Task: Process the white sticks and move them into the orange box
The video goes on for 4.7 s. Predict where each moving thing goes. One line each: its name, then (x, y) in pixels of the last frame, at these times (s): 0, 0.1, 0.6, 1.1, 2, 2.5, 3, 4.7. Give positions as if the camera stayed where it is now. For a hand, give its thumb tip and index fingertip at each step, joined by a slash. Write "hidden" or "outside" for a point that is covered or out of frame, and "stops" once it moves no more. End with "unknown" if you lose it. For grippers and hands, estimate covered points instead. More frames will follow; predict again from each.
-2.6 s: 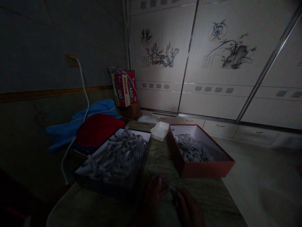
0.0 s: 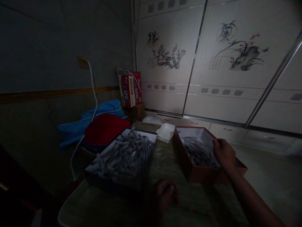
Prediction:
dark blue box of white sticks: (123, 161) (123, 161) (123, 161) (123, 161) (125, 154) (127, 148) stops
white stick: hidden hidden hidden hidden (129, 161) (163, 176) stops
left hand: (174, 184)/(175, 186) (176, 187)/(177, 189) (150, 167)/(155, 166) (138, 163)/(142, 165) (132, 160)/(132, 157) (164, 173)/(162, 173) (162, 173)/(160, 173) unknown
right hand: (214, 140)/(213, 141) (216, 148)/(212, 148) (187, 185)/(184, 190) (187, 184)/(183, 190) (185, 185)/(181, 186) (183, 186)/(180, 195) (174, 184)/(173, 194) (177, 186)/(175, 190)

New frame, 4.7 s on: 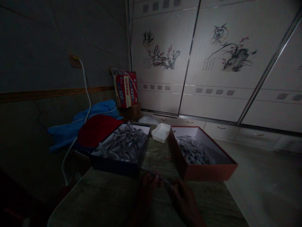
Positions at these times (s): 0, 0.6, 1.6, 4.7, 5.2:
white stick: (159, 177) (158, 176) (158, 176) (164, 203) hidden
right hand: (172, 186)/(171, 189) (171, 185)/(171, 192) (172, 185)/(170, 189) (168, 209)/(168, 209) (190, 198)/(185, 190)

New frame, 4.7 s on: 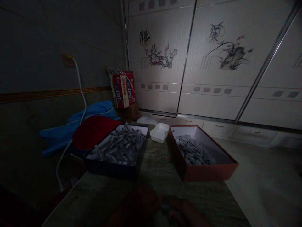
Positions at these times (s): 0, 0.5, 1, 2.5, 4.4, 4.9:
right hand: (168, 214)/(168, 213) (190, 201)/(186, 192) (183, 189)/(182, 185) (178, 187)/(174, 191) (169, 203)/(163, 201) (169, 204)/(164, 202)

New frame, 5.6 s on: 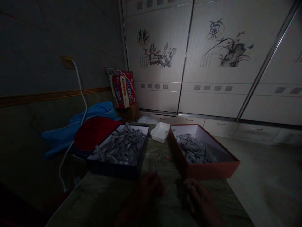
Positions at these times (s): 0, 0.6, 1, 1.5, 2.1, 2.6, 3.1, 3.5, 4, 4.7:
white stick: (156, 172) (164, 184) (166, 183) (165, 183) (166, 183) (165, 183) (166, 183) (166, 183) (160, 180) (159, 180)
left hand: (158, 178)/(160, 179) (155, 179)/(157, 175) (158, 179)/(157, 178) (159, 179)/(157, 178) (158, 178)/(157, 178) (158, 178)/(157, 178) (159, 178)/(157, 178) (158, 178)/(158, 178) (154, 178)/(154, 177) (156, 176)/(154, 176)
right hand: (189, 184)/(184, 185) (178, 191)/(174, 197) (176, 191)/(174, 193) (178, 189)/(175, 194) (177, 191)/(174, 188) (179, 192)/(176, 189) (180, 191)/(176, 191) (179, 192)/(175, 190) (182, 189)/(179, 187) (194, 147)/(195, 144)

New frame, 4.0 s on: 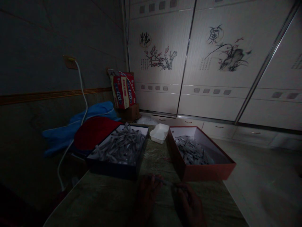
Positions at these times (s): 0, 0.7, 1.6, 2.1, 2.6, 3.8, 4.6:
white stick: (159, 180) (158, 180) (159, 181) (156, 181) (166, 190) hidden hidden
left hand: (153, 178)/(153, 178) (155, 177)/(153, 177) (155, 177)/(153, 177) (154, 176)/(154, 180) (168, 195)/(168, 190) (112, 156)/(116, 152) (115, 142)/(117, 140)
right hand: (180, 190)/(177, 188) (193, 149)/(193, 146) (193, 191)/(191, 195) (209, 185)/(206, 188) (186, 180)/(184, 180) (187, 182)/(184, 181) (185, 182)/(182, 182)

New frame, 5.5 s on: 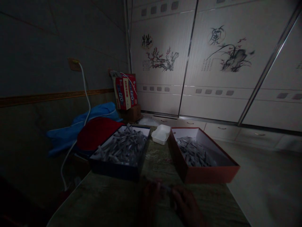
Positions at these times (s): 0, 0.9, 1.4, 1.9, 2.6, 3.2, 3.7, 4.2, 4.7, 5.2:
white stick: (160, 185) (161, 186) (160, 187) (160, 187) (157, 188) (165, 195) (166, 193) stops
left hand: (160, 181)/(160, 182) (167, 186)/(165, 189) (165, 184)/(164, 189) (164, 183)/(164, 185) (157, 194)/(162, 186) (164, 201)/(165, 191) unknown

